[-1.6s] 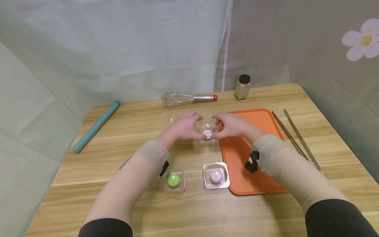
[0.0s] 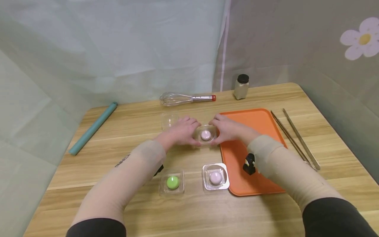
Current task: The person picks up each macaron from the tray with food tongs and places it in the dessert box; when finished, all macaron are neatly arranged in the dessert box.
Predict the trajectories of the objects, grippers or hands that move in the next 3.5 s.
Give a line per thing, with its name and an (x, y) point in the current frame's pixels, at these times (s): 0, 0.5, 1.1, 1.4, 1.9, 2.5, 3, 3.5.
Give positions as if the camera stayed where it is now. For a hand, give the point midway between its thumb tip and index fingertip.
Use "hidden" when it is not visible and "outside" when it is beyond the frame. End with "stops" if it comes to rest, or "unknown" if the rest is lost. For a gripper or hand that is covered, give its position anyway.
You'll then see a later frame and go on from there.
left hand: (195, 135) (195, 134) (196, 134) (195, 134) (195, 135) (194, 135) (164, 122) (157, 125)
right hand: (203, 135) (203, 134) (203, 134) (203, 133) (203, 134) (204, 134) (194, 123) (181, 124)

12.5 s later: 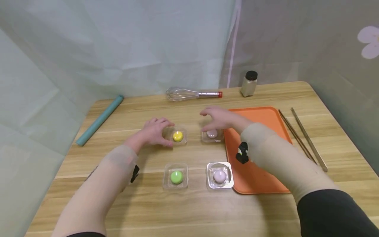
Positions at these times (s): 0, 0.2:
right hand: (195, 122) (208, 119)

